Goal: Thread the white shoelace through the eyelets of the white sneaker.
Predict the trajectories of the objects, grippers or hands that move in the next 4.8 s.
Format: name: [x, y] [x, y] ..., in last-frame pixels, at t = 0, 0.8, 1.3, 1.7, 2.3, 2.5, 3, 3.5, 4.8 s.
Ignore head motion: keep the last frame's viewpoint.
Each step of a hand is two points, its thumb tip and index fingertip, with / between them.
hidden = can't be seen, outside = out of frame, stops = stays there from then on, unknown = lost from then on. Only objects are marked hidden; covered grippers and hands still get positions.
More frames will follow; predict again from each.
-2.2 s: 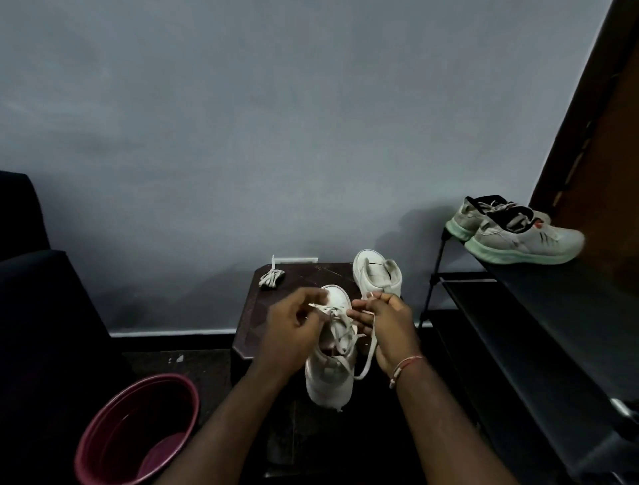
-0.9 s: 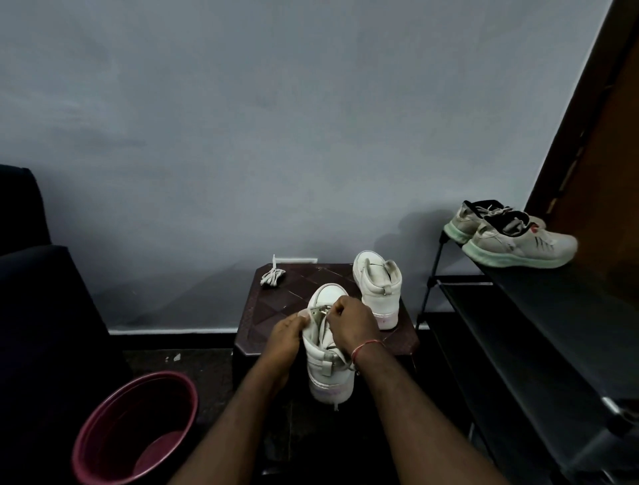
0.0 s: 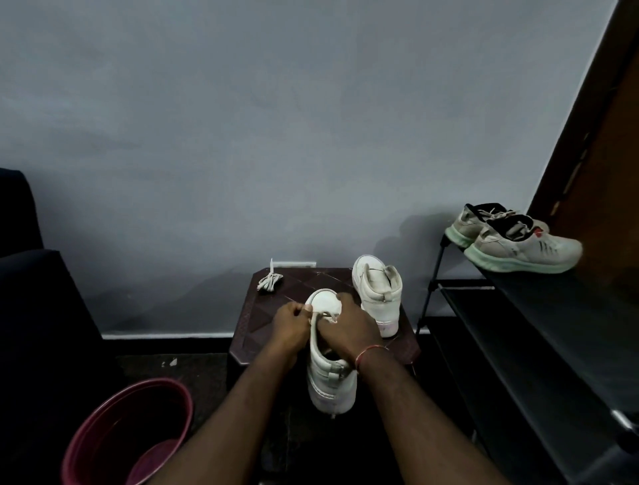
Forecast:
white shoelace: [323, 316] [317, 329] [317, 320] [316, 323] [313, 324] [314, 325] [311, 320] [327, 318] [330, 317]
left hand: [309, 307]/[314, 317] [301, 331]/[301, 338] [315, 297]/[315, 313] [310, 319]/[302, 327] [300, 331]/[303, 335] [302, 331]/[303, 338] [290, 313]/[286, 309] [319, 316]/[314, 322] [319, 313]/[315, 311]
right hand: [317, 315]/[331, 299] [321, 313]/[330, 331] [334, 292]/[330, 315] [334, 295]/[333, 316] [334, 299]/[334, 322] [336, 300]/[334, 317] [356, 314]/[350, 314] [335, 320]/[343, 327] [340, 305]/[349, 314]

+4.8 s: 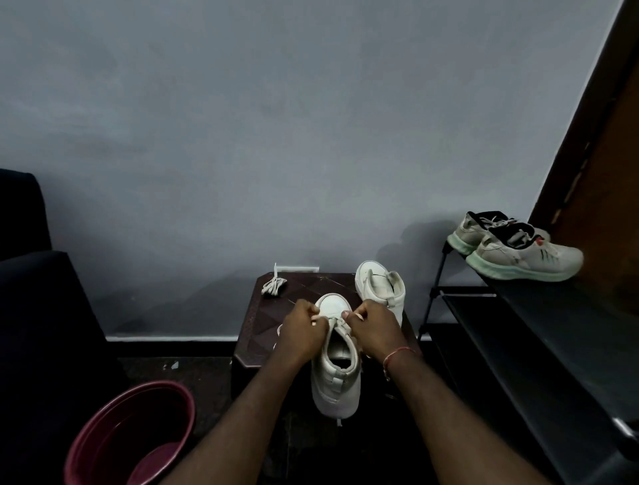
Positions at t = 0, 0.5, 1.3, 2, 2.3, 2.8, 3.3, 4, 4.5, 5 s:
white high-top sneaker: [335, 357] [334, 357] [335, 362] [336, 373] [335, 364] [337, 368] [332, 362] [341, 358] stops
white shoelace: [334, 321] [328, 320] [327, 322] [345, 303] [321, 314] [329, 302] [306, 320] [316, 338] stops
left hand: [324, 317]/[319, 314] [324, 288]/[324, 277] [308, 309]/[315, 312] [354, 304]/[363, 322] [288, 272]/[302, 275] [339, 297]/[352, 320] [292, 305]/[296, 312] [345, 344]/[344, 349] [344, 347]/[342, 351] [343, 353]/[343, 355]
right hand: [344, 309]/[353, 318] [352, 285]/[347, 279] [339, 337]/[352, 343] [341, 254]/[341, 253] [325, 326]/[325, 313] [355, 289]/[352, 268] [311, 332]/[326, 330] [351, 374]/[361, 339] [352, 376]/[360, 340] [351, 375]/[354, 344]

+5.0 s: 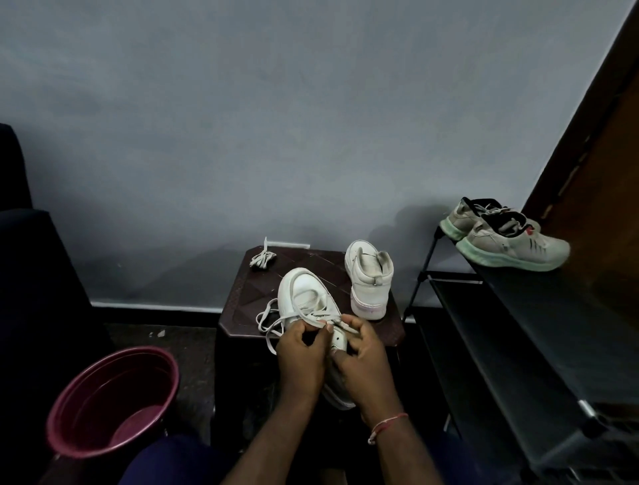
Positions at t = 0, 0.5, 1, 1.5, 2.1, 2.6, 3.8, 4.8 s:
white high-top sneaker: [323, 335] [315, 339] [316, 341] [305, 332] stops
white shoelace: [303, 314] [295, 309] [301, 308] [328, 286] [317, 291] [324, 301] [323, 300] [333, 313]
left hand: [327, 327]/[326, 329] [339, 319]/[320, 335] [327, 313]/[316, 310] [308, 294]/[302, 271] [319, 291]/[326, 284] [322, 296]/[322, 298] [318, 305]/[332, 276] [329, 310]/[332, 302]
right hand: [333, 348]/[338, 319] [331, 338]/[326, 306] [331, 324]/[326, 301] [349, 286]/[361, 266] [328, 286]/[335, 278] [333, 305]/[328, 306] [330, 304]/[323, 306] [338, 322]/[342, 323]

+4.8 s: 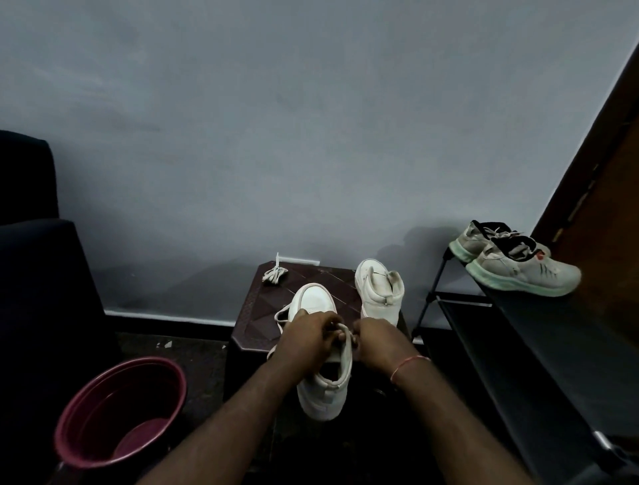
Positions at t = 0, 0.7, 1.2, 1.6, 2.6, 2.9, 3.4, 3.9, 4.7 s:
white high-top sneaker: [321, 352] [321, 352] [322, 352] [321, 352] [334, 350] [334, 349] [328, 347] [324, 342] [326, 342]
white shoelace: [344, 331] [352, 322] [341, 323] [378, 304] [353, 321] [327, 322] [291, 327] [301, 327] [303, 332]
left hand: [341, 328]/[344, 321] [338, 323]/[342, 314] [336, 327]/[337, 301] [341, 330]/[330, 303] [350, 325]/[326, 328] [313, 301]/[306, 307] [278, 333]/[272, 335] [289, 330]/[290, 317] [297, 271]/[300, 267]
right hand: [350, 340]/[353, 341] [352, 315]/[352, 329] [342, 322]/[357, 340] [402, 266]/[391, 284] [368, 308]/[369, 317] [342, 324]/[346, 331] [342, 319]/[349, 336] [336, 313]/[348, 329] [354, 300]/[363, 295]

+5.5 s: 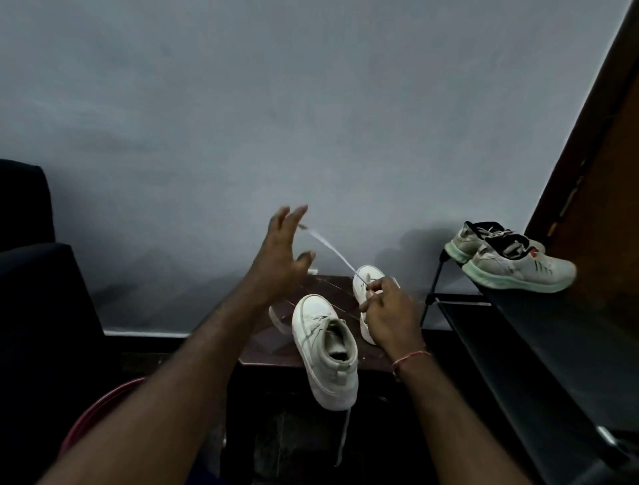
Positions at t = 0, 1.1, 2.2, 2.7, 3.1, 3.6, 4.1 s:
white high-top sneaker: [326, 352] [331, 352] [328, 353] [333, 363] [327, 365] [327, 383] [329, 386]
white shoelace: [339, 257] [337, 334] [329, 332] [342, 328] [337, 319] [341, 338] [341, 343]
left hand: [311, 253]/[305, 209] [337, 360]/[336, 348] [330, 348]/[330, 340] [334, 338]/[332, 336] [333, 323]/[336, 331] [331, 344]/[328, 350] [339, 368]/[337, 340]
right hand: [368, 292]/[366, 291] [343, 343]/[344, 342] [331, 354]/[322, 359] [349, 344]/[342, 317] [342, 329]/[336, 307] [342, 308]/[338, 310] [344, 313]/[340, 317]

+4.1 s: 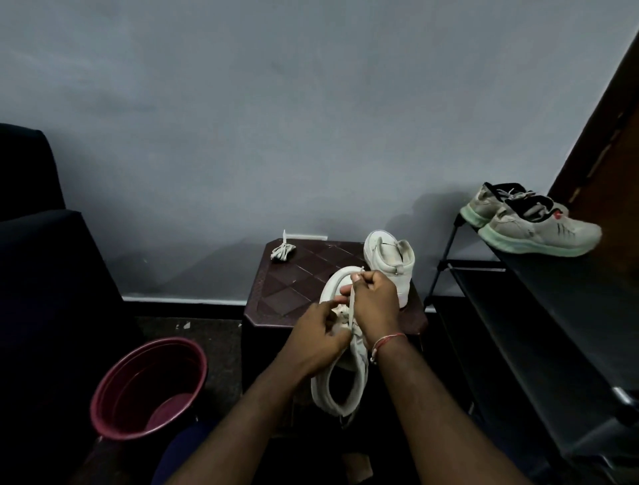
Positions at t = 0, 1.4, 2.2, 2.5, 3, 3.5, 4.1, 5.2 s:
white high-top sneaker: [340, 345] [341, 331] [345, 329] [345, 328] [346, 330] [347, 329] [346, 329] [344, 319]
white shoelace: [351, 305] [337, 296] [345, 298] [322, 271] [337, 303] [340, 296] [296, 243] [326, 291]
left hand: [350, 328]/[348, 302] [337, 290]/[343, 302] [334, 289]/[337, 297] [299, 237]/[307, 242] [319, 305]/[327, 314] [334, 273]/[341, 278] [268, 203]/[277, 207] [334, 291]/[329, 305]
right hand: [355, 275]/[351, 279] [340, 291]/[344, 297] [342, 302]/[345, 291] [343, 310]/[359, 275] [341, 313]/[354, 282] [347, 315]/[357, 287] [341, 317]/[363, 276] [341, 290]/[348, 274]

